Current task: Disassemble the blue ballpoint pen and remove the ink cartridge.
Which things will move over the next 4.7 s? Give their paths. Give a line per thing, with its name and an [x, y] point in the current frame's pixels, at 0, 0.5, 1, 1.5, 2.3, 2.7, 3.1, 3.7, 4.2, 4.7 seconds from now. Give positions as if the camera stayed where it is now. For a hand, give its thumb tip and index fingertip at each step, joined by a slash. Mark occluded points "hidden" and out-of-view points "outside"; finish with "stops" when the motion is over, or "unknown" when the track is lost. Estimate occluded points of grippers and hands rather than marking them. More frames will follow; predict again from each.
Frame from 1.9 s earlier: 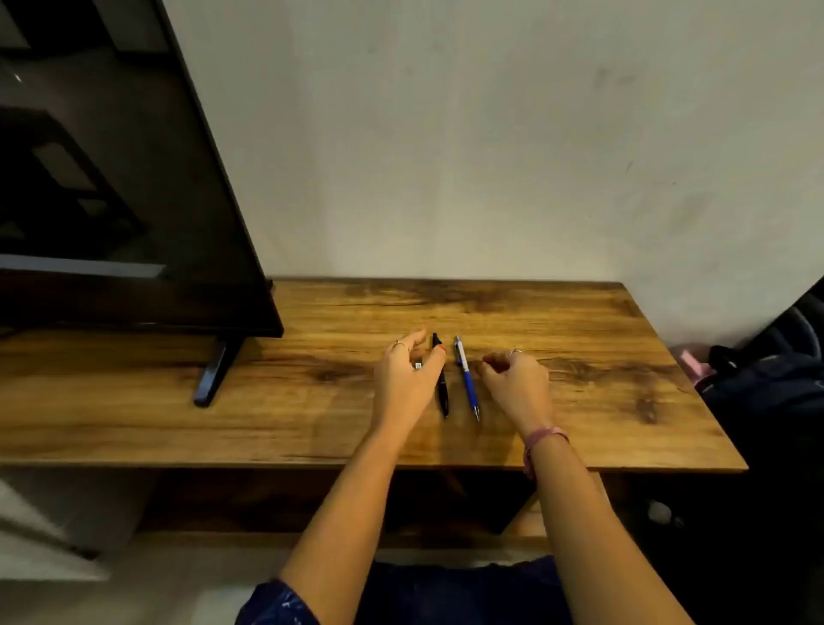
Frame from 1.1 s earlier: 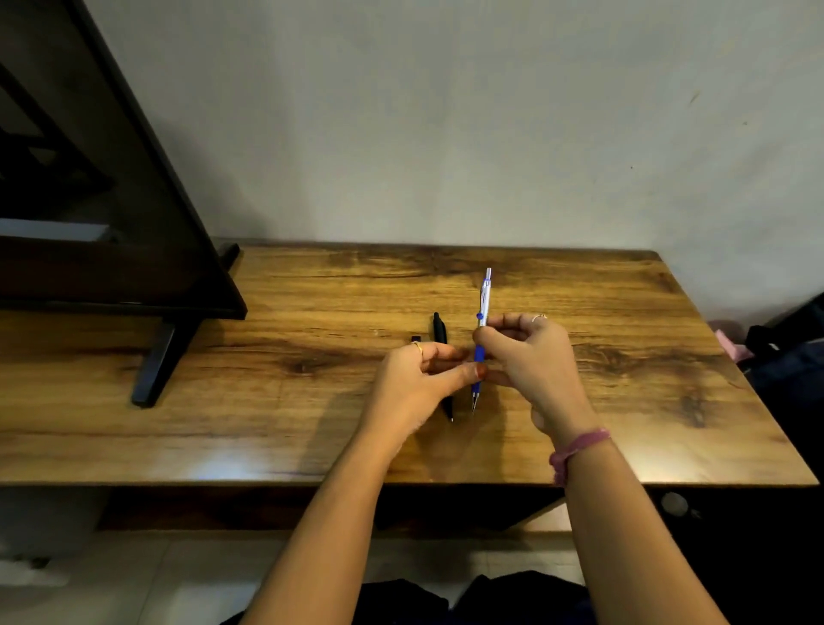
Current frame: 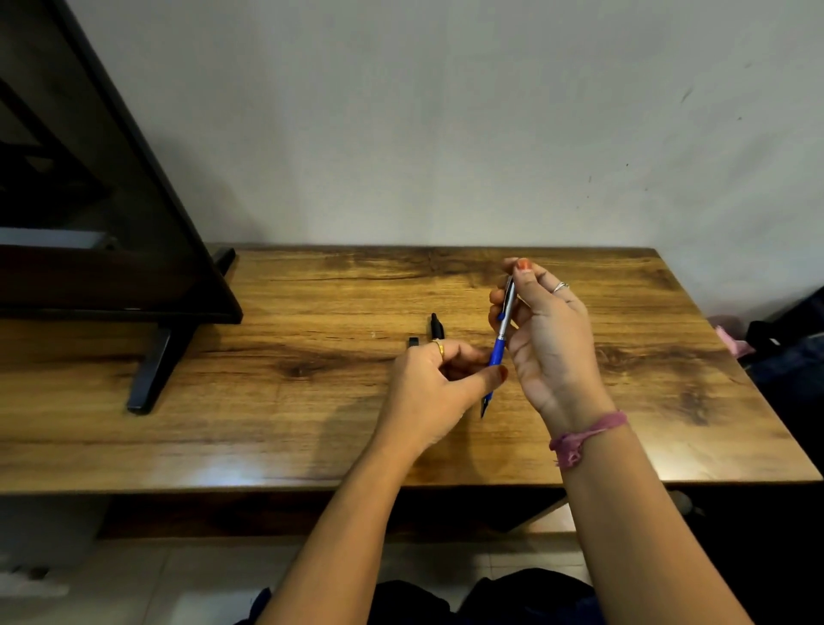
blue and silver pen (mechanical pencil): [500, 341] [499, 342] [500, 345] [502, 343] [485, 344] [480, 345] [481, 348] [498, 357] [509, 362] [509, 364]
small silver end cap: hidden hidden hidden [525, 273] [526, 338] [517, 344] stops
tiny eraser plug: hidden hidden hidden hidden [492, 273] [487, 275] [488, 278] [510, 290] hidden hidden
left hand: [505, 371]/[497, 361] [506, 373]/[496, 362] [507, 375]/[497, 363] [504, 376]/[496, 362] [496, 370]/[486, 362] [492, 371]/[483, 361] [494, 373]/[485, 364] [502, 384]/[497, 372] [510, 390]/[501, 376] [508, 391]/[505, 376]
right hand: [514, 268]/[501, 264] [518, 271]/[504, 265] [519, 271]/[507, 269] [525, 263]/[513, 266] [530, 346]/[522, 335] [522, 344]/[521, 339] [525, 342]/[525, 338] [518, 293]/[512, 290] [529, 293]/[526, 286] [537, 280]/[533, 275]

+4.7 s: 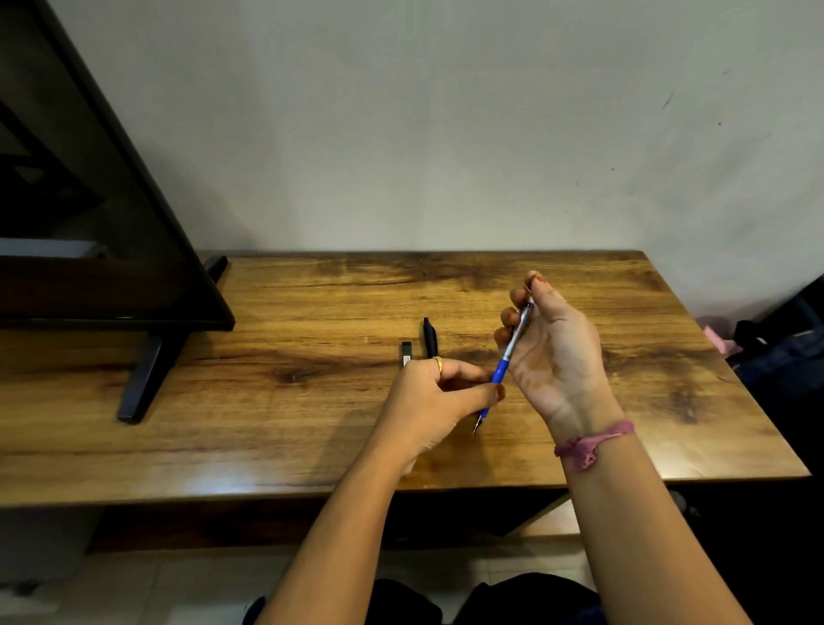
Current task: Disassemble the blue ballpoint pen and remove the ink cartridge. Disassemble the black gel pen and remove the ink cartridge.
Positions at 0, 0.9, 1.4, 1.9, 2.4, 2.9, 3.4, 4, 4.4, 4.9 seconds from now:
blue and silver pen (mechanical pencil): [503, 363] [468, 341] [467, 338] [478, 340] [472, 368] stops
slim lead refill case with white label: [406, 356] [406, 356] [406, 356] [406, 356] [406, 356] [410, 367] [417, 358] [422, 348] [416, 346] [387, 333]
small black case cap: [406, 345] [406, 345] [406, 345] [406, 345] [406, 345] [406, 345] [424, 333] [441, 322] [431, 349] [420, 379]
left hand: [503, 392]/[500, 377] [481, 363]/[468, 351] [480, 355]/[466, 348] [470, 342]/[460, 340] [392, 337]/[398, 332] [422, 362]/[408, 366] [420, 368]/[413, 362] [432, 347]/[422, 334] [423, 349]/[416, 330] [392, 340]/[386, 319]
right hand: [530, 281]/[526, 275] [514, 360]/[517, 359] [492, 379]/[493, 364] [478, 387]/[482, 376] [478, 397]/[478, 392] [495, 362]/[491, 364] [447, 341]/[451, 327] [445, 313]/[445, 303] [470, 297]/[465, 291] [408, 393]/[401, 388]

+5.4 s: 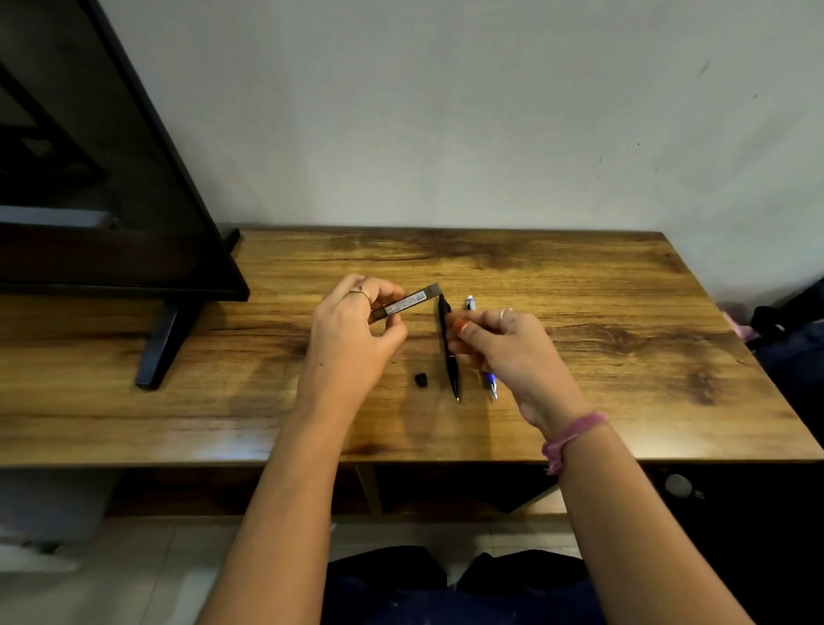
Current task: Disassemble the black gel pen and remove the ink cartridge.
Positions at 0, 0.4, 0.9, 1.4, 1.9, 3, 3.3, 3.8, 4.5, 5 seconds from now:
slim lead refill case with white label: [406, 303] [441, 327] [461, 331] [460, 330] [458, 321] [463, 313] [460, 314] [435, 306] [399, 346] [400, 353]
thin pencil lead refill: hidden hidden hidden hidden hidden [496, 288] [498, 285] [520, 270] [516, 275] [541, 276]
left hand: [400, 313]/[406, 291] [425, 326]/[440, 304] [438, 331]/[456, 311] [433, 326]/[455, 310] [440, 325]/[457, 303] [455, 335]/[462, 306] [454, 337]/[460, 308] [434, 331]/[428, 310] [413, 366]/[395, 352] [484, 341]/[468, 348]
right hand: [461, 327]/[447, 326] [475, 331]/[461, 319] [487, 334]/[475, 331] [487, 337]/[476, 332] [498, 321]/[504, 307] [506, 285]/[511, 267] [519, 274]/[526, 259] [558, 258]/[564, 249] [553, 264]/[558, 255] [575, 266]/[584, 256]

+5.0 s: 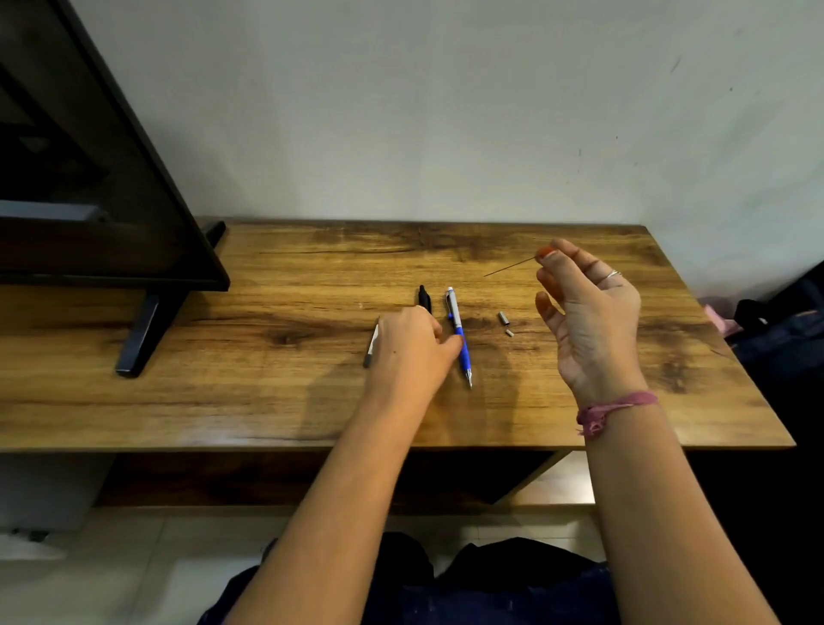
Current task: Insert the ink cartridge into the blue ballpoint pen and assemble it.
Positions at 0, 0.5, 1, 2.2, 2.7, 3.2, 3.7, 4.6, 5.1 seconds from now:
blue and silver pen (mechanical pencil): [460, 335] [465, 308] [518, 274] [520, 268] [513, 274] [521, 280] [526, 283] [517, 271] [478, 338]
thin pencil lead refill: [511, 265] [532, 269] [602, 194] [613, 183] [599, 196] [602, 204] [583, 215] hidden hidden
left hand: [458, 331]/[444, 338] [476, 347]/[460, 341] [509, 304]/[508, 294] [493, 294]/[490, 279] [485, 297]/[486, 281] [488, 299]/[485, 278] [495, 305]/[490, 285] [503, 310]/[498, 293] [358, 276]/[359, 264]
right hand: [543, 256]/[552, 245] [569, 251]/[574, 241] [660, 163]/[674, 149] [673, 137]/[681, 123] [659, 156]/[667, 130] [650, 164]/[658, 134] [608, 192]/[608, 164] [487, 292]/[495, 288] [476, 341]/[482, 346]

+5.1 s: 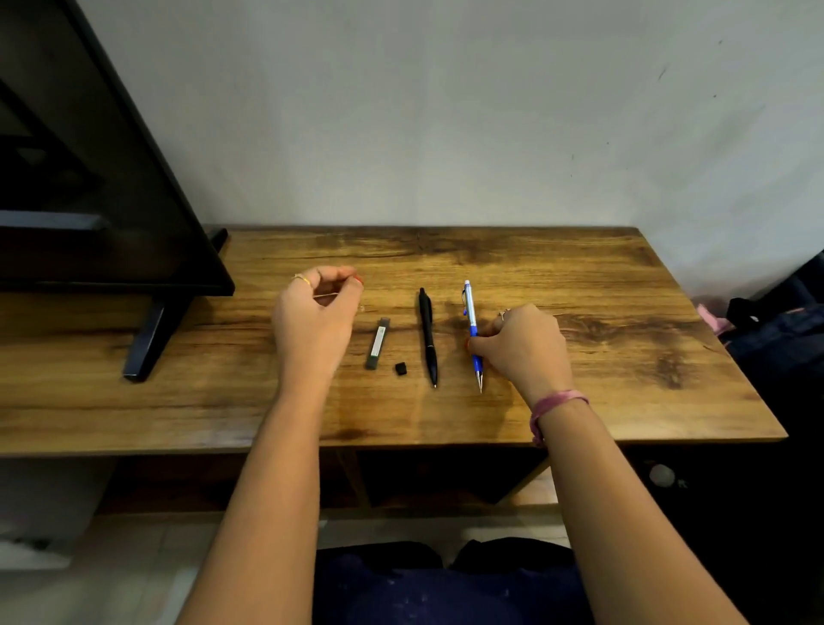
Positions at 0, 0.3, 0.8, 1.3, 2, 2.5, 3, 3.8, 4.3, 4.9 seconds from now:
blue and silver pen (mechanical pencil): [474, 335] [465, 337] [447, 336] [447, 336] [447, 336] [447, 336] [447, 336] [447, 336] [460, 336] [478, 314]
tiny eraser plug: [506, 332] [506, 332] [506, 332] [506, 332] [506, 332] [506, 332] [506, 332] [506, 332] [499, 334] [528, 291]
slim lead refill case with white label: [377, 344] [377, 344] [377, 344] [377, 333] [413, 297] [408, 302] [401, 299] [386, 344] [404, 344] [404, 344]
small black case cap: [400, 369] [400, 369] hidden hidden [446, 276] [440, 283] [423, 279] [392, 323] stops
left hand: [357, 279]/[357, 267] [359, 282]/[361, 272] [360, 289]/[361, 283] [387, 337]/[378, 331] [423, 300]/[422, 285] [419, 304]/[417, 288] [412, 307]/[411, 295] [404, 334]/[392, 345] [480, 325]/[469, 327] [480, 337]/[468, 329]
right hand: [472, 340]/[478, 346] [467, 342]/[482, 343] [391, 359]/[390, 347] [413, 333]/[410, 326] [450, 276]/[455, 267] [444, 287]/[440, 271] [451, 292]/[437, 251] [508, 322]/[508, 321] [500, 327]/[506, 324] [515, 319]/[515, 323]

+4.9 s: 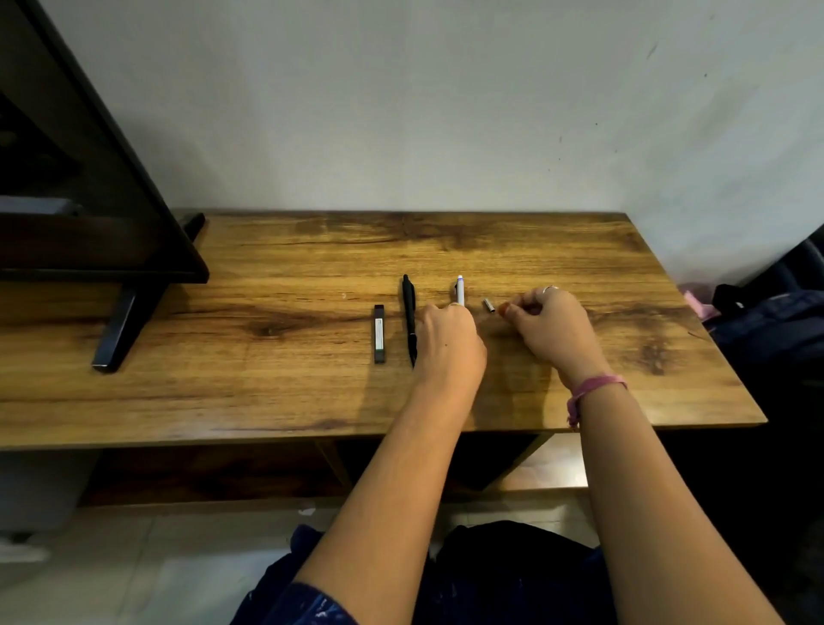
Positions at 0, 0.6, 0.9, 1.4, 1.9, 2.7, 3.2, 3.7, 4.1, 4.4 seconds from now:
blue and silver pen (mechanical pencil): [460, 299] [512, 270] [506, 271] [506, 274] [505, 288] [480, 285] [474, 293] stops
tiny eraser plug: [516, 276] [560, 208] [555, 196] [556, 203] [547, 219] [510, 216] [515, 227] [516, 234] [512, 233] [506, 225]
left hand: [467, 324]/[455, 316] [508, 294]/[507, 271] [502, 293]/[496, 267] [501, 296]/[495, 270] [502, 309]/[499, 284] [478, 307]/[483, 291] [470, 316]/[478, 299] [474, 316]/[482, 299] [475, 316]/[483, 298] [468, 313]/[477, 297]
right hand: [503, 306]/[503, 310] [571, 205]/[563, 203] [563, 191]/[555, 187] [566, 193]/[556, 192] [556, 207]/[538, 208] [523, 276]/[517, 267] [528, 232]/[513, 233] [520, 229]/[519, 231] [516, 232]/[505, 233] [505, 281]/[503, 277]

